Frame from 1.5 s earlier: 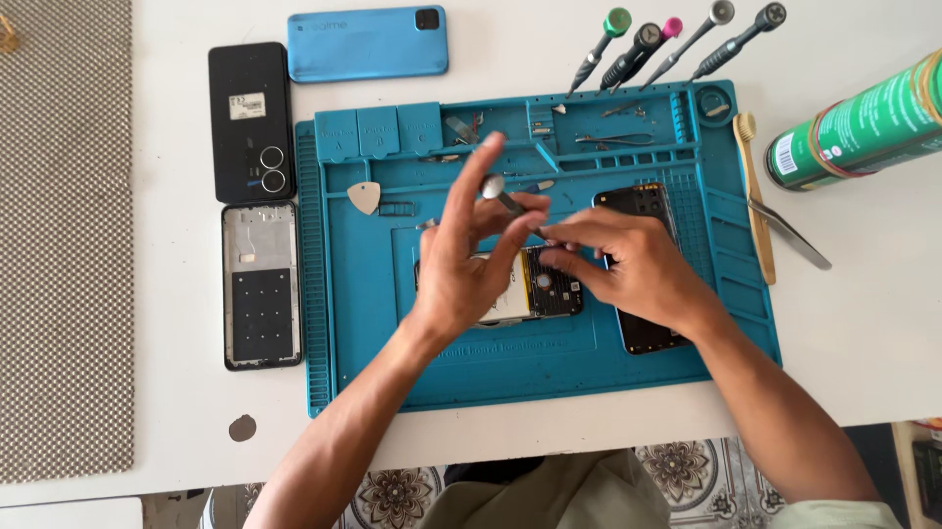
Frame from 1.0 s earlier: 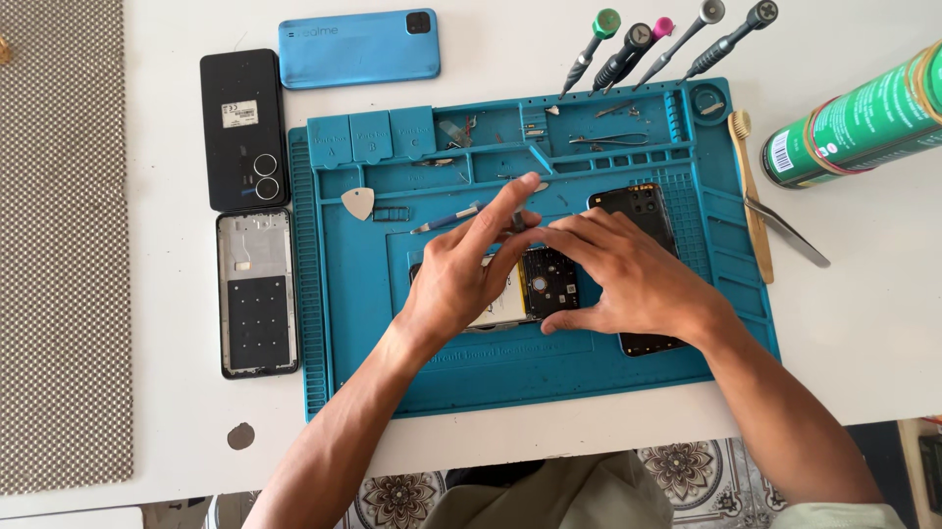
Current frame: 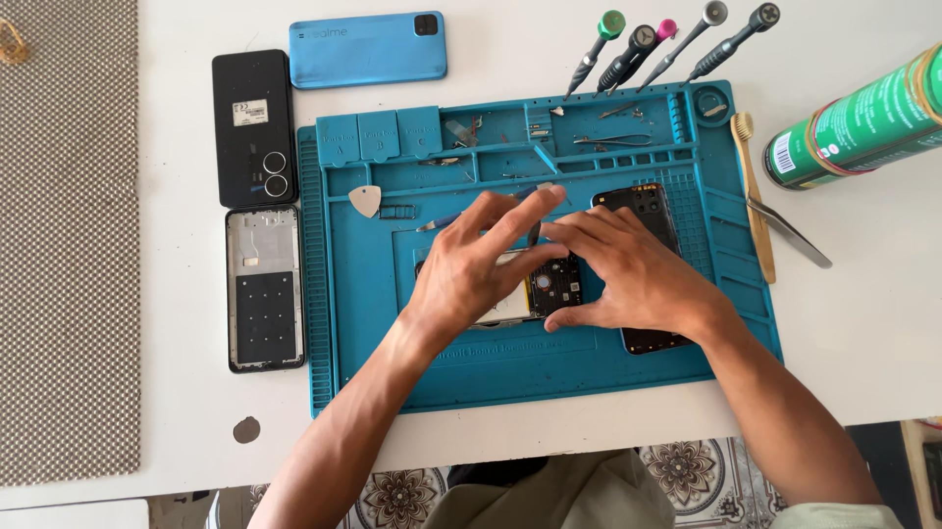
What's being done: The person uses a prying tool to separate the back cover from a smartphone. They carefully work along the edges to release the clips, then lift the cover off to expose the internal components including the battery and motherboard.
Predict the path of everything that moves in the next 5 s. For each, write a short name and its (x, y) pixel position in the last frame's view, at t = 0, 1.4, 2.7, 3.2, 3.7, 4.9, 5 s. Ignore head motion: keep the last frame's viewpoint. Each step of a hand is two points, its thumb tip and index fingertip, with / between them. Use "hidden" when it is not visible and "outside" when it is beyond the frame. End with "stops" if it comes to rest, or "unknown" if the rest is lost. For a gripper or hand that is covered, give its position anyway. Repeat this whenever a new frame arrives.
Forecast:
silver precision screwdriver: (534, 232) (528, 223) (452, 181) (452, 181) (452, 181) (379, 139) (369, 134)
blue-handled metal prying tool: (453, 219) (453, 219) (485, 211) (526, 219) (544, 153) hidden hidden
left hand: (553, 256)/(556, 186) (540, 246)/(541, 175) (470, 224)/(462, 209) (495, 229)/(511, 207) (465, 183)/(445, 132) (390, 143)/(382, 127) (379, 140)/(371, 124)
right hand: (549, 329)/(547, 238) (550, 331)/(538, 232) (570, 238)/(569, 230) (569, 231)/(562, 203) (620, 168)/(615, 151) (500, 136)/(515, 134) (487, 108)/(503, 103)

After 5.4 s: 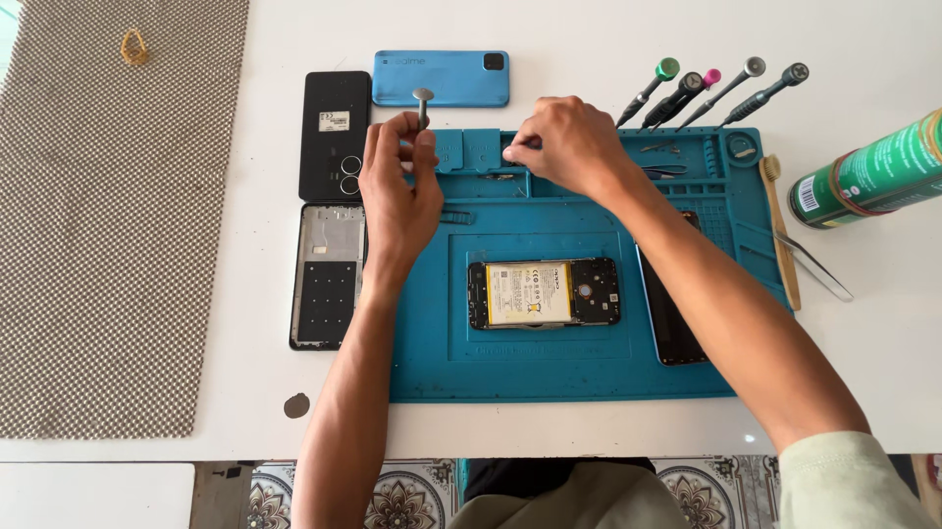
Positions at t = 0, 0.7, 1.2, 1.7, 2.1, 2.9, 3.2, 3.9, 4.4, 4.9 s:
silver precision screwdriver: (422, 123) (414, 120) (421, 123) (427, 142) (452, 154) (457, 151) (453, 149) (446, 151) stops
small clear plastic bag: hidden hidden hidden (513, 138) (519, 136) (505, 137) (503, 133) (495, 135) (492, 133) (488, 146)
left hand: (428, 134)/(428, 126) (416, 130)/(422, 126) (420, 134)/(426, 127) (459, 149)/(445, 150) (490, 164)/(465, 176) (504, 144)/(481, 162) (500, 145)/(484, 160) (489, 145)/(471, 164) (482, 149)/(463, 166) (487, 154)/(464, 165)
right hand: (512, 155)/(523, 154) (528, 148)/(525, 157) (516, 149)/(532, 147) (519, 138)/(530, 139) (523, 130)/(532, 133) (519, 142)/(517, 134) (518, 139)/(516, 129) (526, 137)/(522, 122) (515, 129)/(527, 147) (494, 140)/(492, 145)

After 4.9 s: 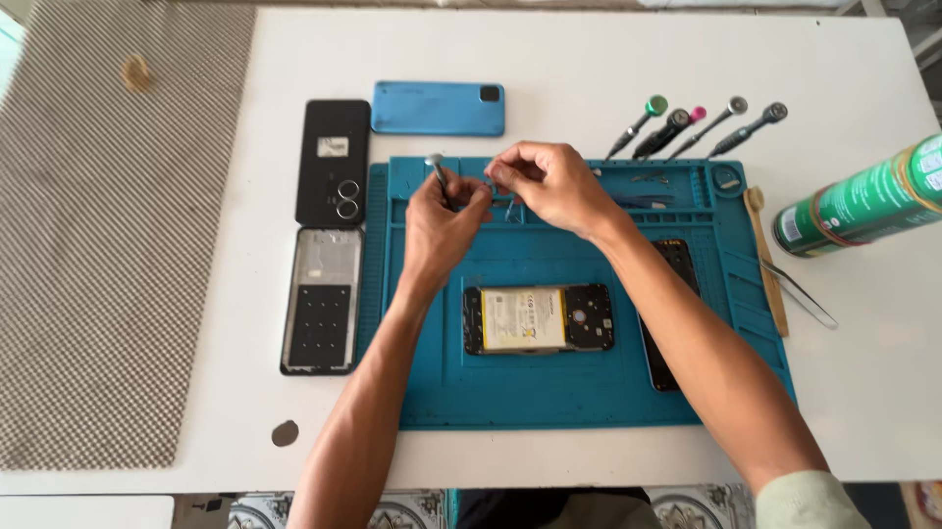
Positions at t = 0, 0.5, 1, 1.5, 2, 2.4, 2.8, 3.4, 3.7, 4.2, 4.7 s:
silver precision screwdriver: (443, 185) (444, 185) (441, 180) (436, 182) (458, 194) (442, 183) (420, 186) (417, 182) (409, 181) stops
small clear plastic bag: (487, 181) (495, 185) (496, 179) (494, 170) (494, 176) (494, 180) (482, 178) (465, 176) (458, 169) (453, 168) (449, 167)
left hand: (486, 188)/(463, 198) (489, 188)/(465, 197) (495, 186)/(457, 195) (489, 178)/(455, 197) (490, 207)/(472, 222) (493, 190)/(479, 184) (464, 188)/(442, 202) (463, 180)/(439, 199) (457, 176)/(430, 196) stops
right hand: (492, 175)/(490, 179) (497, 167)/(494, 174) (501, 171)/(494, 166) (501, 163)/(496, 159) (520, 172)/(515, 163) (502, 192)/(501, 178) (501, 207)/(504, 203) (512, 194)/(517, 196) (499, 201)/(507, 202) (496, 205)/(509, 205) (486, 205)/(489, 202)

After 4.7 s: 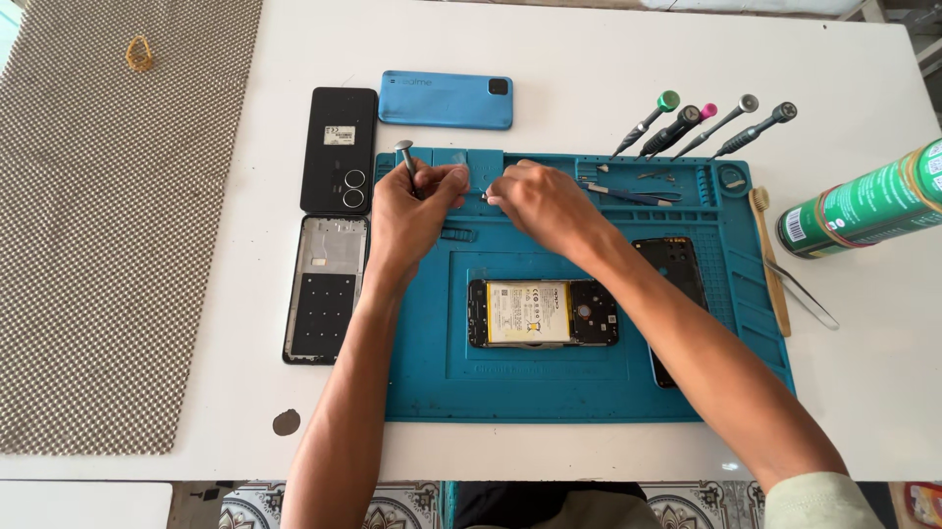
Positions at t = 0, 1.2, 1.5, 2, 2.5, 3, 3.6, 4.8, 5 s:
silver precision screwdriver: (412, 172) (434, 177) (476, 182) (496, 186) (508, 185) (520, 198) (518, 197) (497, 182) (488, 162)
blue-handled metal prying tool: (614, 193) (614, 193) (614, 193) (614, 193) (614, 193) (614, 193) (614, 193) (637, 198) (664, 191)
small clear plastic bag: (459, 160) hidden hidden hidden hidden hidden hidden (524, 203) (524, 203)
left hand: (460, 167)/(432, 190) (467, 186)/(442, 203) (473, 195)/(463, 202) (480, 200)/(474, 205) (506, 197)/(495, 206) (521, 209)/(502, 214) (515, 201)/(503, 207) (518, 187)/(490, 195) (497, 178)/(488, 169)
right hand: (494, 200)/(496, 197) (518, 182)/(509, 171) (536, 184)/(526, 175) (575, 193)/(566, 179) (621, 176)/(613, 161) (662, 172)/(654, 154) (686, 182)/(689, 176) (629, 207)/(635, 199) (650, 200)/(661, 192)

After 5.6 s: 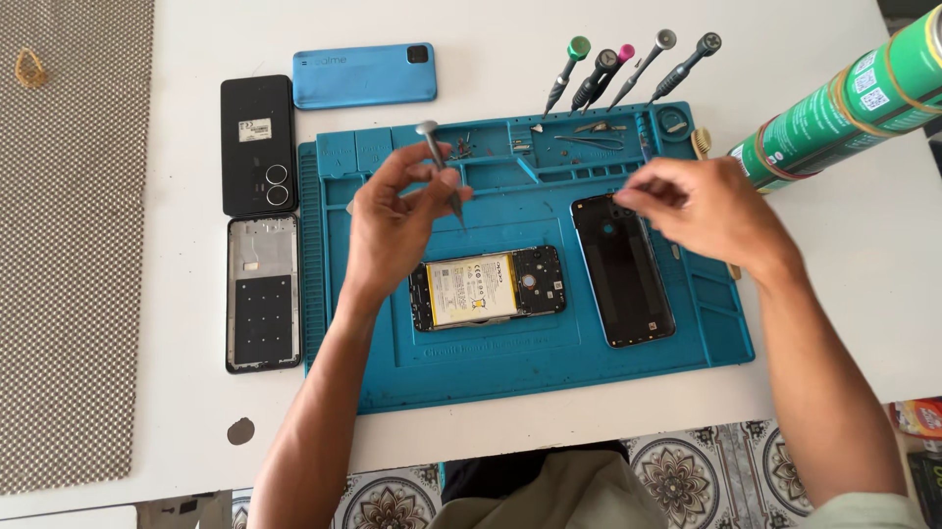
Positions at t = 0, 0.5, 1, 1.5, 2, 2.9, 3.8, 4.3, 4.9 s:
silver precision screwdriver: (443, 173) (493, 209) (503, 215) (510, 221) (517, 226) hidden (510, 227) (514, 225) (519, 229)
left hand: (448, 179)/(445, 149) (509, 232)/(491, 165) (514, 234)/(510, 183) (509, 253)/(544, 207) (518, 252)/(528, 195) (525, 248)/(521, 197) (527, 246)/(513, 187) (527, 250)/(532, 184) (524, 253)/(539, 192)
right hand: (624, 204)/(628, 196) (551, 330)/(528, 232) (551, 323)/(529, 228) (551, 325)/(541, 239) (551, 329)/(532, 236) (551, 331)/(534, 245) (552, 330)/(535, 248) (552, 331)/(533, 247) (543, 318)/(524, 259)

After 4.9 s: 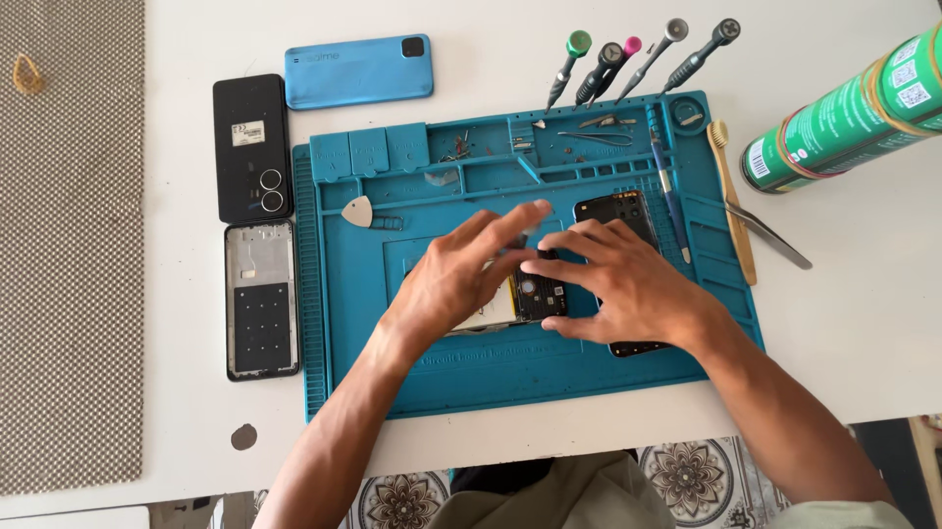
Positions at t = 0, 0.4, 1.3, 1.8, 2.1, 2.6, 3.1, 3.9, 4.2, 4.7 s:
silver precision screwdriver: (520, 242) (524, 250) (520, 241) (523, 248) (527, 241) (453, 154) (421, 155) (501, 104) (491, 54) (521, 64)
dark grey thick-handled screwdriver: (696, 59) (696, 59) (696, 59) (696, 59) (696, 59) (696, 59) (715, 45) (725, 140) (729, 143) (709, 169)
left hand: (526, 266)/(540, 203) (526, 275)/(543, 211) (525, 264)/(534, 197) (527, 276)/(541, 214) (532, 263)/(544, 200) (453, 197)/(424, 144) (424, 171)/(416, 167) (476, 125)/(481, 109) (495, 77)/(493, 57) (518, 90)/(518, 71)
right hand: (548, 329)/(528, 268) (548, 331)/(524, 272) (554, 332)/(533, 277) (554, 334)/(536, 275) (565, 323)/(547, 264) (652, 96)/(685, 61) (667, 59)/(673, 58) (640, 140)/(651, 134) (640, 140)/(651, 135) (619, 161)/(634, 153)

